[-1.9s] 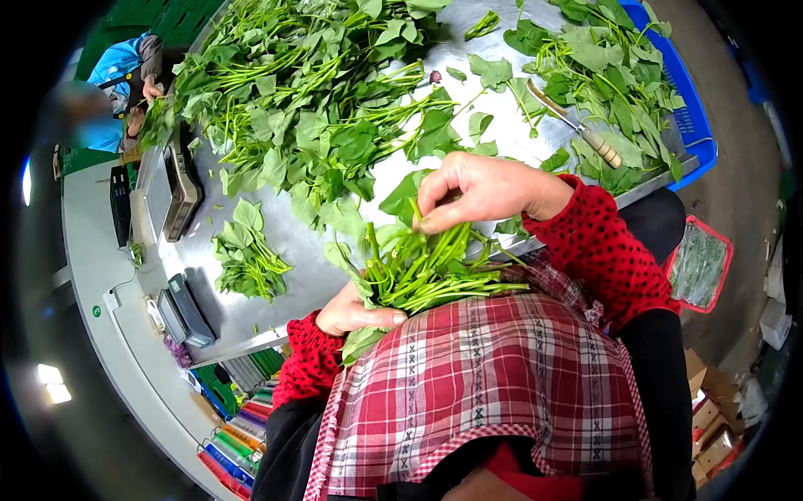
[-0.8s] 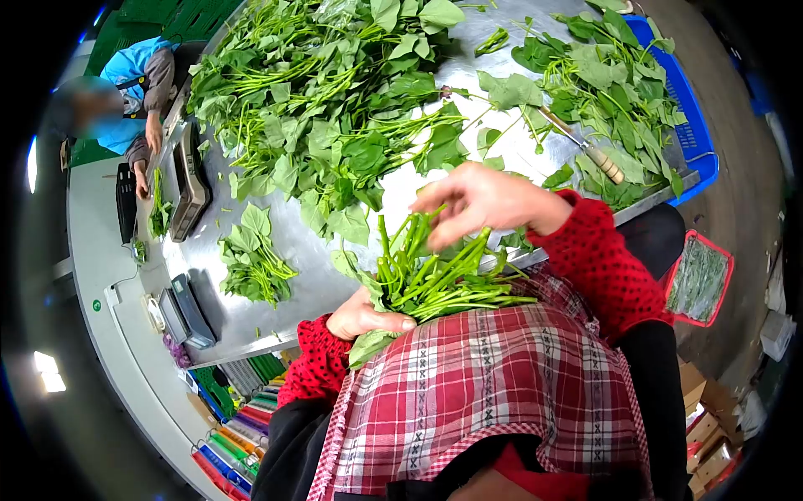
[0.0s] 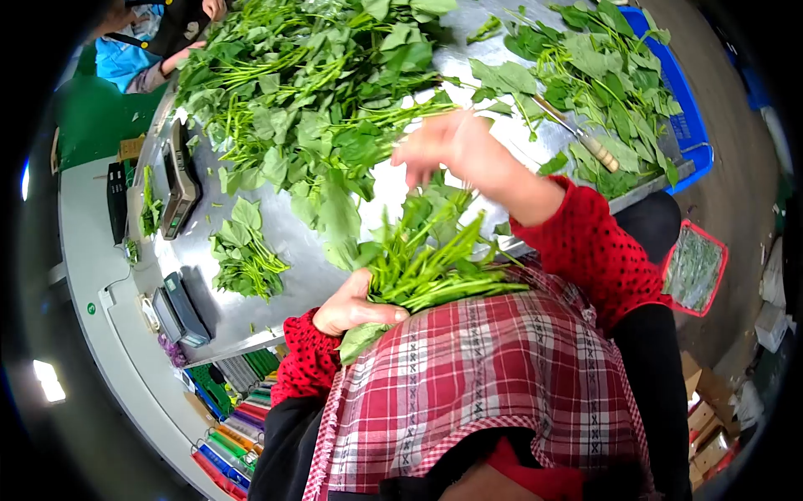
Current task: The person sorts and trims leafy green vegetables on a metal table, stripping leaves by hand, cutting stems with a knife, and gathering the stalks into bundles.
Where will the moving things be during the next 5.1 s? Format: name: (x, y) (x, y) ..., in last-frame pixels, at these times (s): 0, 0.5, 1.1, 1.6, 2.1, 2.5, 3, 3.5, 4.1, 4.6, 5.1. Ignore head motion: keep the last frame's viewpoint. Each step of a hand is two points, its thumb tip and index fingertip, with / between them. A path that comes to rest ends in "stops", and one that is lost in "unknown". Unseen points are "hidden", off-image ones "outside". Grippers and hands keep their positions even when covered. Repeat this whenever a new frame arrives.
bunch of leafy green stalks: (414, 271) (396, 265) (387, 267) (388, 270) (387, 272) (389, 274) (388, 273) (366, 280) stops
left hand: (403, 319)/(417, 270) (386, 304)/(392, 260) (383, 309)/(380, 264) (386, 315)/(384, 269) (384, 313)/(393, 280) (391, 311)/(387, 281) (389, 314)/(383, 275) (376, 318)/(373, 288) (378, 313)/(374, 281) (372, 317)/(366, 285) (383, 312)/(376, 275)
right hand: (401, 159)/(397, 168) (463, 186)/(471, 209) (492, 159)/(486, 161) (459, 203)/(465, 202) (446, 230)/(462, 242) (471, 181)/(476, 146) (456, 202)/(451, 181) (470, 274)/(454, 242) (425, 295)/(399, 268) (480, 191)/(478, 187) (421, 269)/(404, 261)

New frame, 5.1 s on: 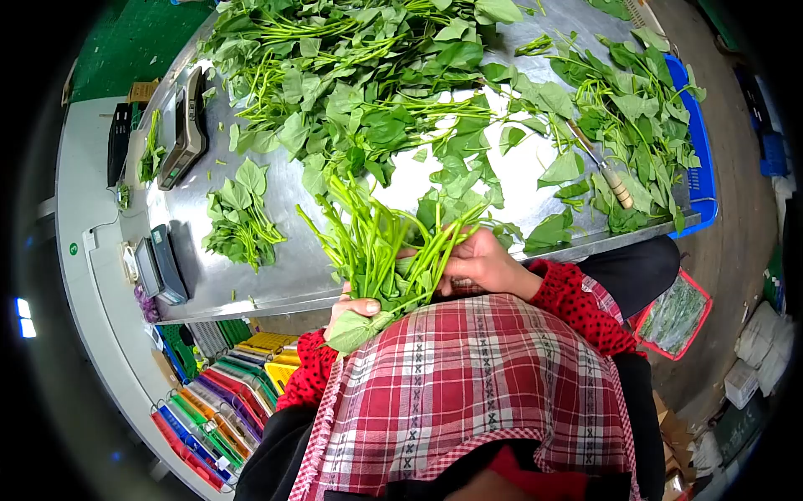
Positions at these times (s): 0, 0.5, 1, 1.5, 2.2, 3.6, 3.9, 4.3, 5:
bunch of leafy green stalks: (380, 266) (382, 268) (398, 265) (403, 263) (395, 259) (414, 223) (404, 221) (419, 216) (464, 163)
left hand: (383, 303)/(381, 264) (379, 308)/(377, 265) (387, 309)/(404, 261) (387, 307)/(398, 252) (389, 305)/(407, 256) (424, 251)/(393, 202) (343, 198)/(372, 169) (367, 173)/(382, 174) (354, 154)/(357, 160)
right hand: (438, 267)/(422, 256) (508, 178)/(505, 172) (453, 234)/(444, 234) (470, 218)/(463, 214) (429, 261)/(419, 220) (393, 224)/(401, 185) (397, 212)/(405, 167) (441, 159)/(428, 129) (562, 107)/(543, 78)

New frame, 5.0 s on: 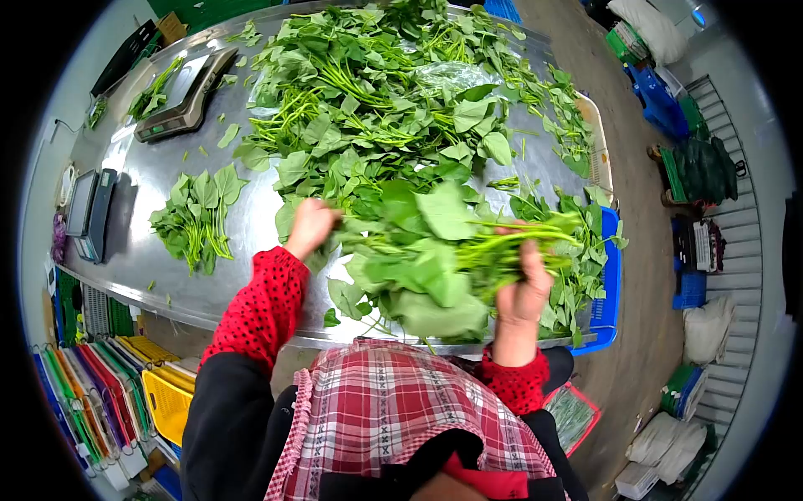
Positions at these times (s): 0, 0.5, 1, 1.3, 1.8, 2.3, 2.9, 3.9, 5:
bunch of leafy green stalks: (452, 257) (472, 260) (465, 263) (437, 276) (380, 267) (394, 289) (421, 299) (483, 306) (510, 281)
left hand: (338, 214)/(336, 219) (433, 240)/(433, 234) (404, 230)/(405, 226) (396, 241)/(393, 239) (319, 221)/(324, 225) (334, 253)/(345, 253) (389, 343)/(387, 338) (372, 217)/(364, 218) (398, 237)/(389, 234)
right hand: (528, 242)/(520, 221) (497, 228)/(514, 224) (504, 221)/(515, 218) (460, 237)/(464, 225) (382, 254)/(389, 230) (410, 250)/(423, 235) (417, 269)/(423, 261) (494, 283)/(504, 270) (522, 252)/(531, 247)

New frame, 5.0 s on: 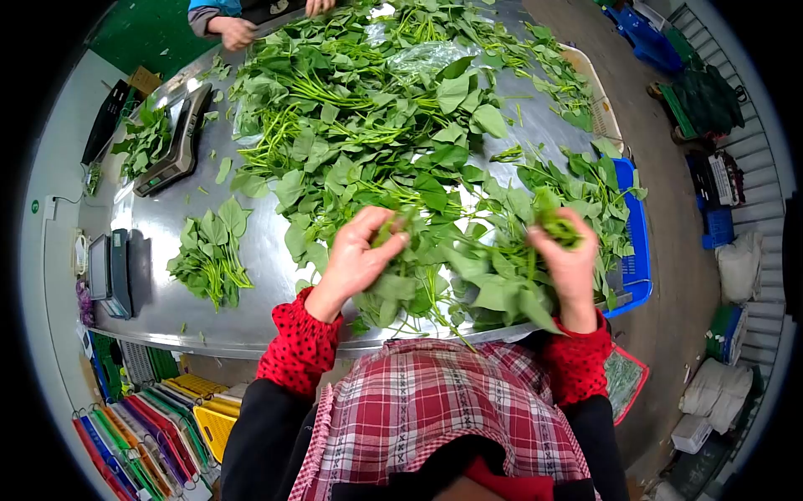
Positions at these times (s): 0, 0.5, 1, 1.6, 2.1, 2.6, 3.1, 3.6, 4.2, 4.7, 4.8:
bunch of leafy green stalks: (524, 263) (492, 286) (465, 283) (486, 268) (459, 274) (483, 286) (453, 285) (392, 267) (424, 281) (419, 261) (433, 275)
curved knife with wooden handle: (546, 258) (546, 258) (546, 258) (546, 258) (546, 258) (546, 258) (546, 258) (543, 253) (483, 248) (503, 261) hidden
left hand: (401, 238)/(392, 237) (371, 216)/(359, 212) (464, 271)/(463, 254) (404, 236)/(394, 234) (433, 257)/(429, 242) (418, 216)/(420, 219) (473, 284)/(465, 240) (412, 257)/(413, 238) (444, 281)/(448, 250) (441, 265)/(444, 244) (452, 291)/(463, 256)
right hand: (532, 230)/(540, 222) (481, 251)/(487, 237) (455, 247)/(463, 231) (484, 251)/(493, 239) (466, 260)/(464, 241) (475, 248)/(471, 228) (443, 250)/(445, 232) (550, 266)/(563, 255) (488, 260)/(499, 260) (507, 264)/(523, 236) (498, 257)/(486, 232)

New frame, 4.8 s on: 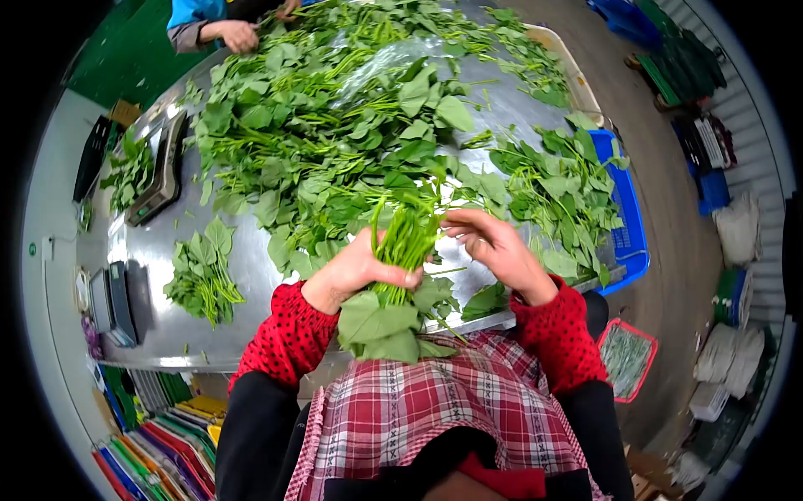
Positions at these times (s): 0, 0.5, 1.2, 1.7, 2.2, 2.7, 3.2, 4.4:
bunch of leafy green stalks: (397, 269) (396, 282) (398, 268) (341, 249) (399, 289) (415, 195) (426, 198) (363, 288)
handful of cut stem ends: hidden hidden (489, 174) (523, 184) hidden hidden hidden hidden
left hand: (416, 283)/(427, 247) (418, 292)/(432, 268) (430, 280)/(443, 221) (325, 216)/(337, 203) (357, 242)/(361, 203) (389, 302)/(399, 293) (383, 311)/(374, 319) (377, 302)/(394, 296)
right hand: (461, 243)/(449, 219) (482, 201)/(467, 224) (468, 171)/(458, 164) (514, 195)/(524, 183) (456, 267)/(434, 241) (401, 245)/(399, 255) (413, 239)/(401, 235) (379, 355)/(394, 305)

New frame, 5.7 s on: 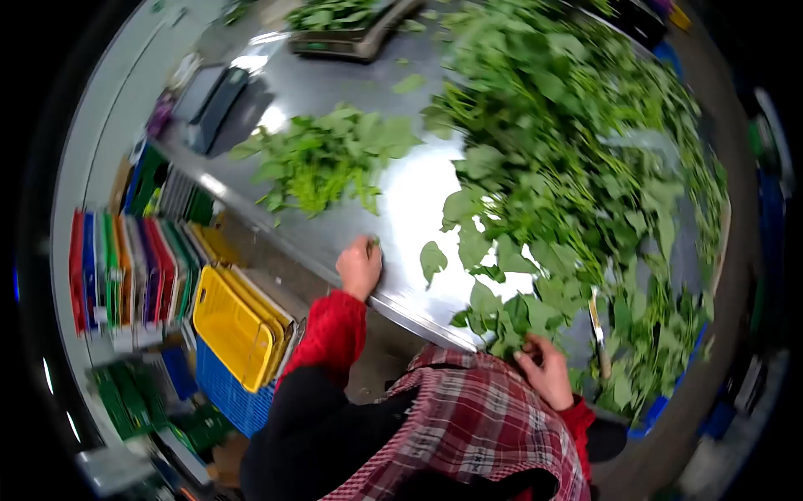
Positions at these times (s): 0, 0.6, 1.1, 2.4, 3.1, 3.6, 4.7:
curved knife with wooden handle: (600, 338) (612, 351) (604, 396) (664, 364) (657, 356) (635, 352) (656, 338)
small leafy sprig: hidden hidden (570, 327) (594, 364) (585, 353) (577, 353) hidden
left hand: (374, 246)/(370, 246) (503, 340)/(515, 291) (563, 320)/(573, 306) (615, 355)/(609, 365) (607, 333)/(610, 332) (573, 349)/(577, 343) (551, 356)/(576, 330)
right hand: (517, 355)/(528, 336) (600, 366)/(612, 360) (579, 388)/(567, 375) (626, 358)/(624, 348) (622, 342)/(622, 341) (598, 355)/(598, 360) (641, 328)/(632, 317)

